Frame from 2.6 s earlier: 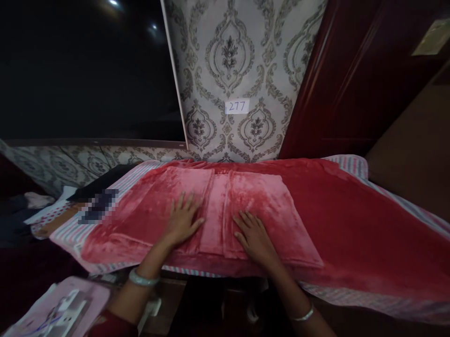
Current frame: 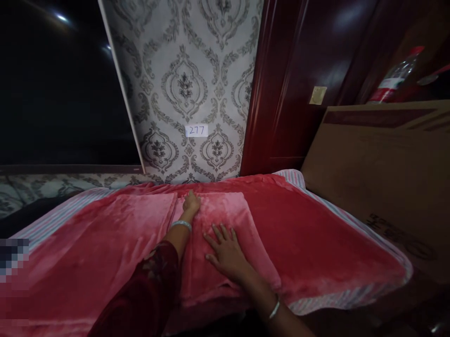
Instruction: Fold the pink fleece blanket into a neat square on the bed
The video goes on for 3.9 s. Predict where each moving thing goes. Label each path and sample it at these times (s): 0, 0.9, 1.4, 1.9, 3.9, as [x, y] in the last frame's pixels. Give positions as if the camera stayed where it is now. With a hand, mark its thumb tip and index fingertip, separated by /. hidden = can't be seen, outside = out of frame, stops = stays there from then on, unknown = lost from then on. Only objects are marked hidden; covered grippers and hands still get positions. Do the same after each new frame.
pink fleece blanket: [179, 239] [179, 239] [179, 239] [179, 239] [174, 249]
left hand: [199, 197]/[193, 192] [205, 196]/[200, 187] [214, 208]/[208, 199] [213, 222]/[209, 210] [34, 299]/[41, 282]
right hand: [204, 256]/[204, 234] [207, 257]/[205, 234] [200, 276]/[198, 250] unknown

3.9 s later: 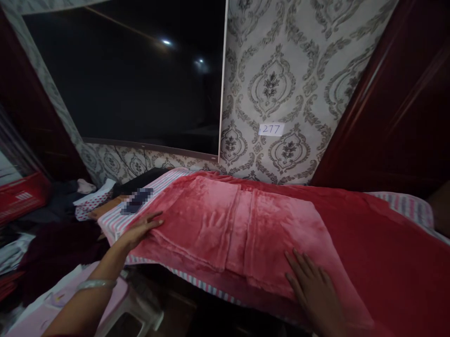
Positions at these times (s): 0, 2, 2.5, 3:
pink fleece blanket: [238, 227] [292, 231] stops
right hand: [292, 277]/[286, 257] [361, 273]/[357, 252] [379, 309]/[363, 282] [358, 285]/[351, 272]

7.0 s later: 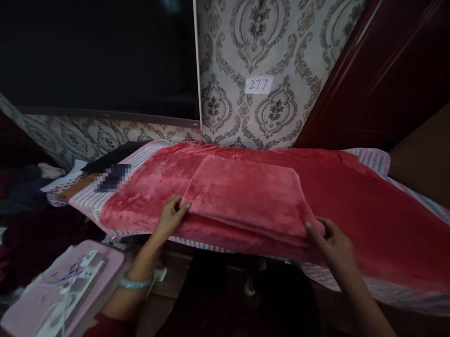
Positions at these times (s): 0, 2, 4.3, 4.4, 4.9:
pink fleece blanket: [247, 197] [238, 195] [240, 191] stops
right hand: [308, 221]/[311, 220] [324, 227]/[308, 236] [290, 172]/[293, 166] [286, 180]/[287, 166] [275, 219]/[274, 202]

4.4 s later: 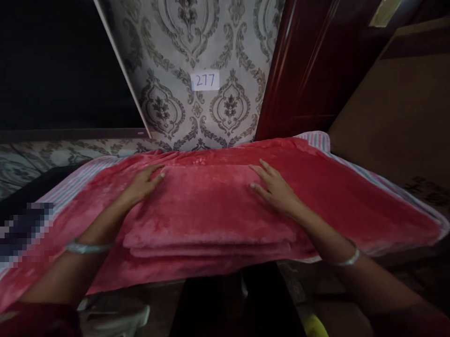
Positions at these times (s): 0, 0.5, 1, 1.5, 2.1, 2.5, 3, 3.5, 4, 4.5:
left hand: [169, 174]/[169, 168] [181, 215]/[183, 199] [156, 252]/[159, 224] [147, 233]/[154, 211] [210, 202]/[207, 186] [210, 201]/[206, 184] [173, 218]/[169, 202] [233, 239]/[228, 214] [225, 260]/[228, 236] [203, 235]/[212, 218]
right hand: [251, 184]/[250, 168] [249, 229]/[244, 210] [271, 250]/[264, 225] [278, 232]/[267, 219] [219, 199]/[218, 184] [220, 200]/[219, 184] [262, 226]/[254, 211] [217, 194]/[210, 181] unknown

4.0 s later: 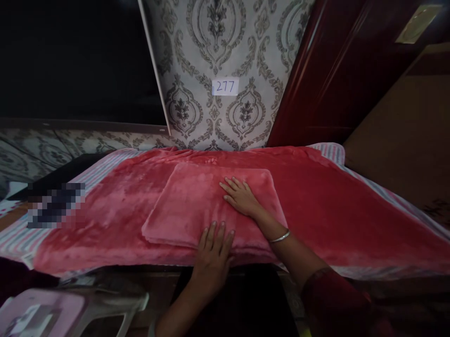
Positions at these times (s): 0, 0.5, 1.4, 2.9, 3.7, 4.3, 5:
left hand: [229, 253]/[234, 231] [213, 225]/[221, 212] unknown

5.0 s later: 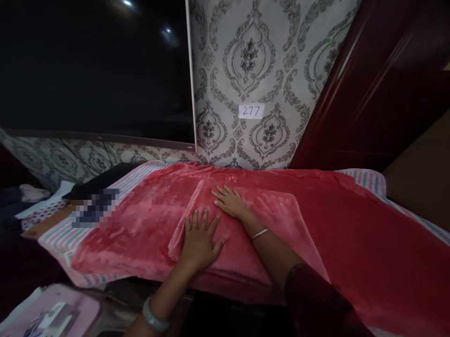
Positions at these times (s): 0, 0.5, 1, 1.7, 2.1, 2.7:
left hand: [223, 239]/[217, 218] [195, 253]/[194, 237] [227, 200]/[229, 192] [227, 204]/[227, 193] [225, 215]/[225, 199] [199, 241]/[201, 223]
right hand: [214, 202]/[211, 192] [215, 201]/[212, 191] [223, 233]/[218, 216] [240, 317]/[225, 274] [264, 246]/[260, 223] [299, 294]/[292, 263]

